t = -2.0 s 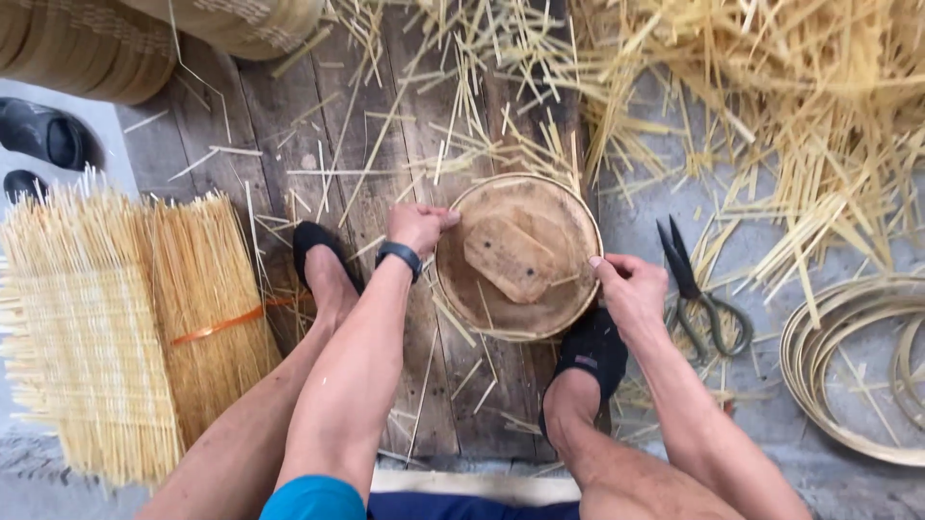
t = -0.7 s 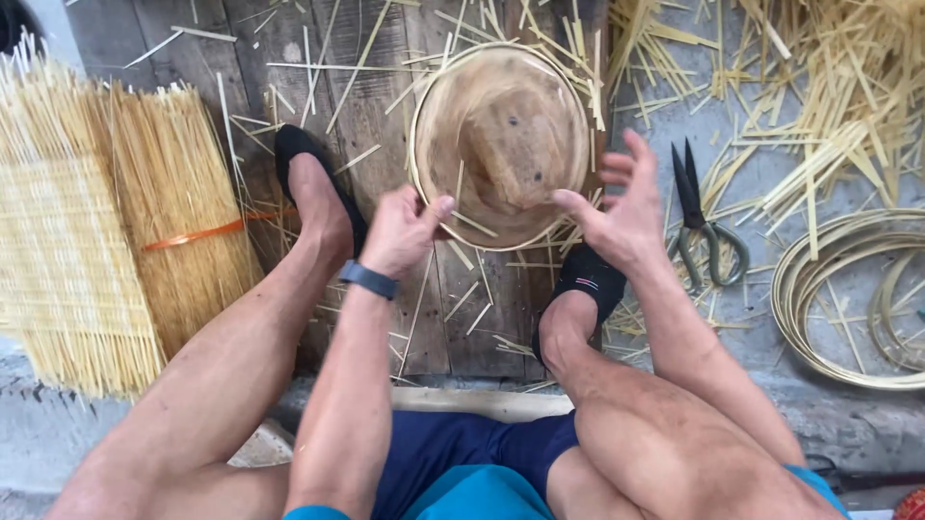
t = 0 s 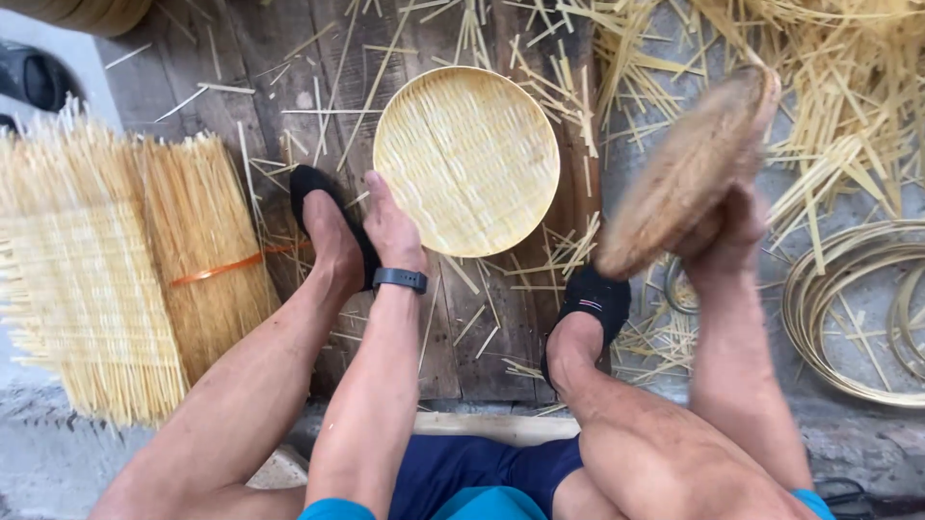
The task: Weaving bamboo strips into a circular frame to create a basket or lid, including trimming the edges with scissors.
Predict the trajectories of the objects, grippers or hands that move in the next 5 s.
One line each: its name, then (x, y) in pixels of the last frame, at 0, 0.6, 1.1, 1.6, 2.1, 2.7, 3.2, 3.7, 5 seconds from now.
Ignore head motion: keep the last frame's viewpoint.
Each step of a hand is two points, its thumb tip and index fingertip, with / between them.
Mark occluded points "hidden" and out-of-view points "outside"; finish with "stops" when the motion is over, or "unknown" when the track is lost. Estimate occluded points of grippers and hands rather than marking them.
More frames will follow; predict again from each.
round wooden mold with handle: (687, 173) (694, 220) (700, 230) (708, 234) (541, 187) (439, 191) (436, 188) (433, 184) (474, 167)
left hand: (372, 179)/(401, 171) (428, 248)/(450, 228) unknown
right hand: (738, 179)/(707, 147) (668, 223)/(749, 173) (669, 231)/(752, 188) (678, 238)/(764, 191) (641, 186)/(648, 160) outside outside outside (919, 155)/outside

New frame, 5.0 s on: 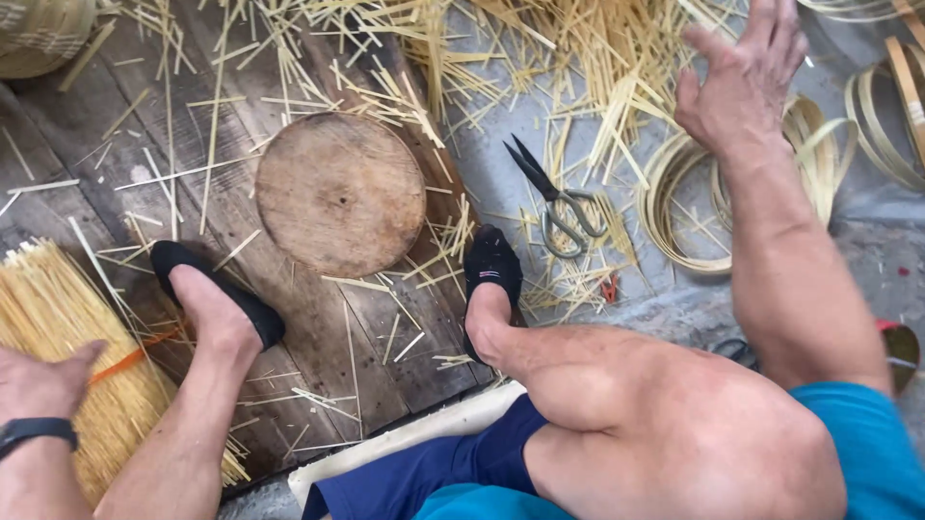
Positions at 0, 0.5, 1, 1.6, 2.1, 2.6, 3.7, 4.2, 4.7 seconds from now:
woven bamboo mat: hidden outside outside (355, 208) (347, 203) (347, 201) (352, 181) (352, 180) (323, 233)
thin bamboo hoop: hidden hidden hidden hidden hidden hidden (830, 160) (897, 127) (604, 61)
left hand: (100, 342)/(6, 351) (65, 437)/outside (123, 358)/(48, 338) (367, 250)/(309, 232) (362, 253)/(305, 232) (365, 250)/(304, 229) (406, 272)/(394, 204) (408, 270)/(395, 199) (402, 146)/(429, 131)
right hand: (679, 93)/(674, 62) (499, 247)/(494, 229) (485, 211)/(480, 211) (492, 203)/(490, 196) (442, 214)/(443, 171) (440, 216)/(446, 171) (721, 139)/(755, 127) (860, 188)/(890, 179) outside/(797, 22)

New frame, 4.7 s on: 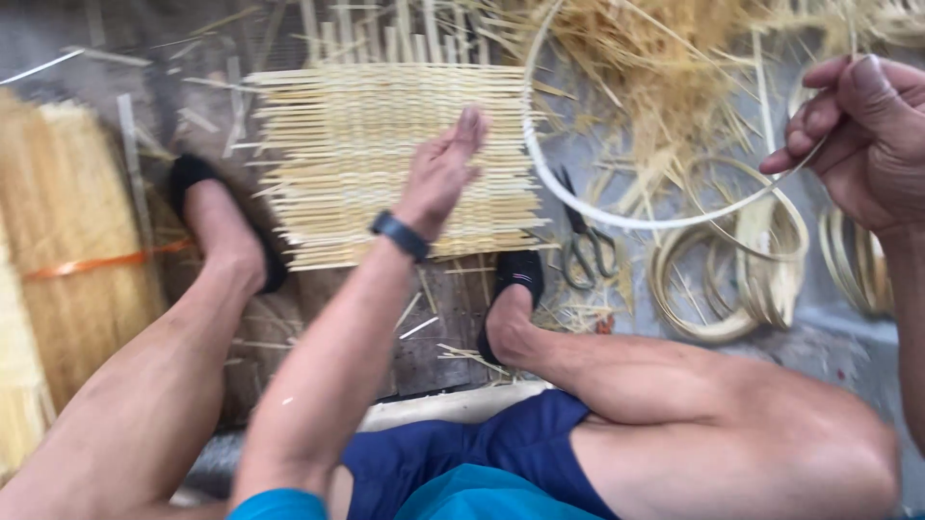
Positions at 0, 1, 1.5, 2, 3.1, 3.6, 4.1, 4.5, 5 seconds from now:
woven bamboo mat: (402, 162) (402, 162) (402, 162) (402, 162) (402, 162) (402, 162) (380, 128) (367, 117) (378, 137)
thin bamboo hoop: (679, 94) (467, 157) (414, 156) (394, 166) (402, 166) (402, 184) (408, 162) (389, 159) (394, 168)
left hand: (469, 116)/(484, 117) (334, 98)/(372, 112) (315, 138)/(319, 141) (311, 176)/(303, 165) (325, 179)/(319, 173) (325, 192)/(316, 186) (389, 83)/(373, 99) (387, 94)/(383, 101) (391, 88)/(379, 122)
right hand: (872, 76)/(826, 109) (587, 77)/(591, 131) (504, 148)/(511, 132) (476, 157)/(478, 141) (481, 165)/(485, 155) (472, 180)/(482, 165) (379, 250)/(360, 207) (397, 103)/(396, 90) (432, 102)/(445, 108)

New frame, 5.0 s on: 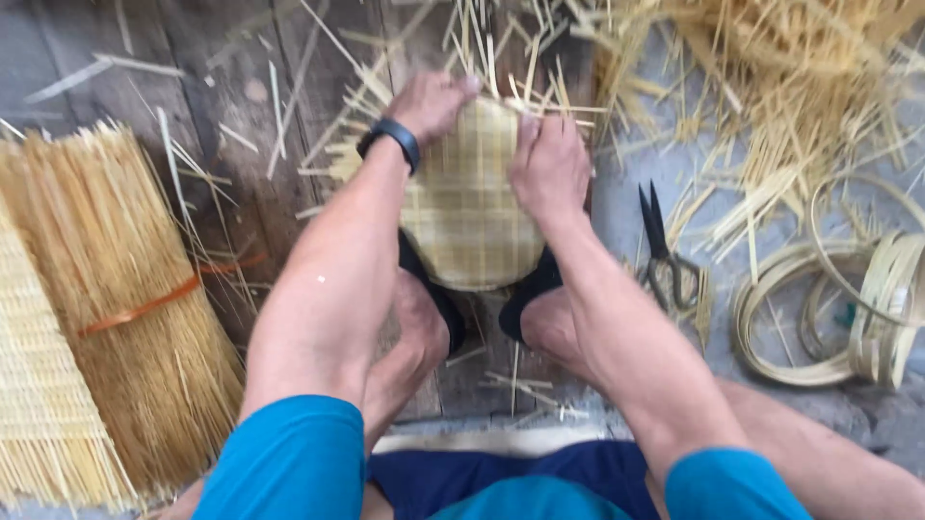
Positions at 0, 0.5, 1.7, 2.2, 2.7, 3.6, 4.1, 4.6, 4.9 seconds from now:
round wooden mold with handle: hidden hidden (516, 117) (478, 140) (487, 161) (498, 162) stops
woven bamboo mat: (474, 191) (473, 194) (685, 197) (600, 146) (575, 152) (600, 152) (602, 162) (629, 153) (635, 154)
thin bamboo hoop: (477, 194) (475, 201) (515, 125) (478, 140) (487, 161) (498, 162) stops
green-handled scissors: (665, 260) (665, 260) (656, 245) (633, 241) (611, 258) (600, 156) (587, 140) (592, 151) (587, 144)
left hand: (477, 78)/(457, 115) (427, 65)/(436, 79) (510, 206)/(503, 189) (507, 209)/(479, 77) (531, 192)/(501, 111) (540, 208)/(509, 132) (526, 227)/(521, 153) (544, 189)/(502, 100) (545, 175)/(448, 115)
right hand: (531, 110)/(544, 114) (465, 92)/(467, 91) (662, 277)/(677, 257) (631, 283)/(648, 264) (601, 276)/(629, 254) (603, 162)/(634, 161) (617, 147)/(638, 143) (594, 175)/(643, 160) (612, 152)/(632, 161)

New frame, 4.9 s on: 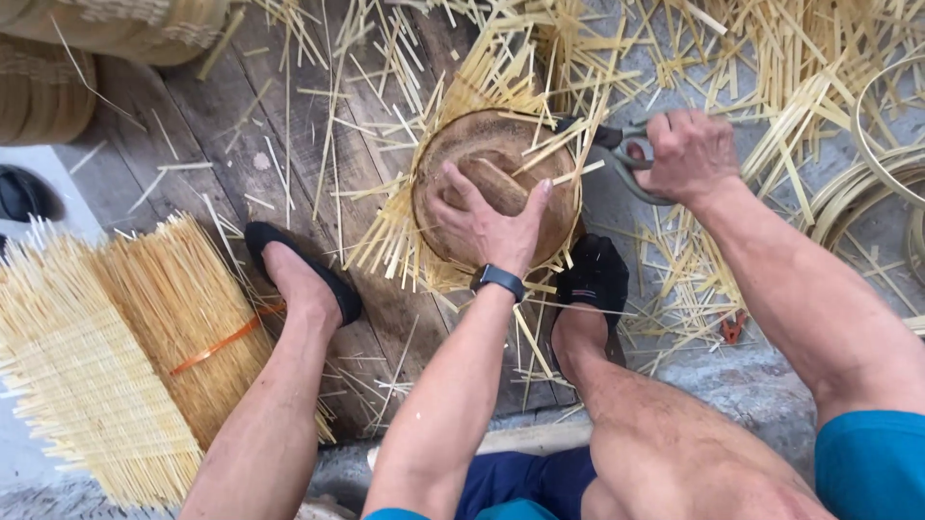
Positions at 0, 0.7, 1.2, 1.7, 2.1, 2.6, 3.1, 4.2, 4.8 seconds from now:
green-handled scissors: (607, 142) (579, 133) (583, 145) (594, 140) (600, 141) (597, 147) (606, 154) (577, 146) (560, 132)
long bunch of bamboo offcuts: hidden hidden (610, 118) (642, 117) (660, 112) (610, 122) (614, 111) (604, 92) (577, 110)
left hand: (548, 188)/(440, 160) (543, 230)/(483, 151) (521, 242)/(487, 158) (502, 245)/(491, 159) (520, 246)/(506, 155) (521, 249)/(516, 180) (529, 248)/(481, 173) (521, 219)/(443, 164) (513, 242)/(467, 157)
right hand: (637, 143)/(665, 146) (616, 128)/(642, 118) (632, 148)/(651, 145) (631, 147)/(653, 150) (641, 151)/(645, 140) (633, 151)/(648, 154) (632, 158)/(652, 156) (605, 142)/(640, 131) (605, 133)/(630, 118)

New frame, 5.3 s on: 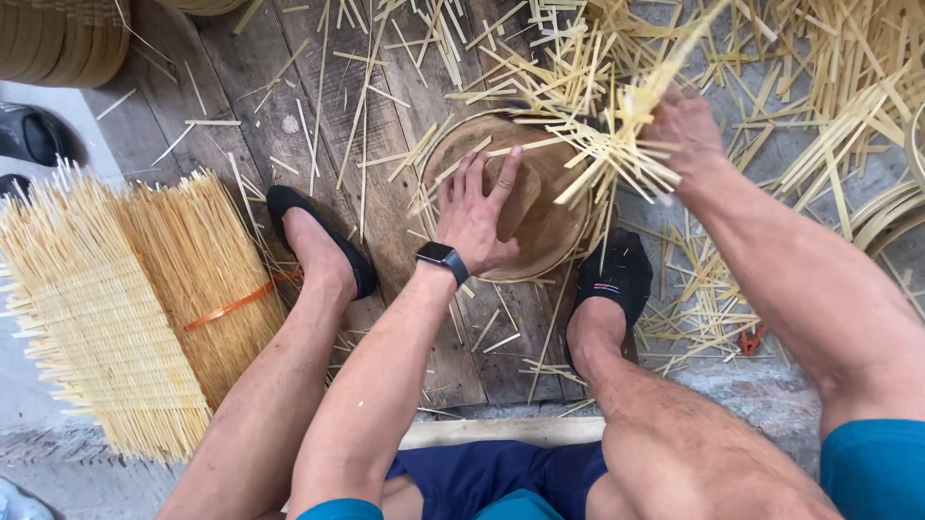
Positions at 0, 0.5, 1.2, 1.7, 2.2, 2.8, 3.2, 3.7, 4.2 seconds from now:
round wooden mold with handle: (506, 195) (496, 200) (492, 206) (505, 215) (503, 214) (496, 211) (491, 199) (498, 201) (455, 176)
woven bamboo mat: (506, 195) (496, 200) (492, 207) (505, 217) (503, 215) (496, 214) (492, 202) (498, 203) (444, 177)
thin bamboo hoop: (506, 195) (496, 200) (492, 206) (505, 215) (503, 214) (496, 212) (491, 199) (498, 201) (448, 176)
green-handled scissors: (593, 127) (590, 136) (756, 138) stops
long bunch of bamboo offcuts: (636, 116) (623, 121) (685, 123) (685, 123) (663, 87) (788, 166) stops
left hand: (511, 249)/(518, 150) (488, 256)/(530, 169) unknown
right hand: (645, 121)/(652, 115) (623, 147)/(662, 152) (675, 190)/(684, 187) (570, 214)/(601, 189) (660, 155)/(678, 141) (576, 215)/(591, 204) (561, 239)/(554, 239) (561, 254)/(560, 231) (517, 231)/(577, 144)

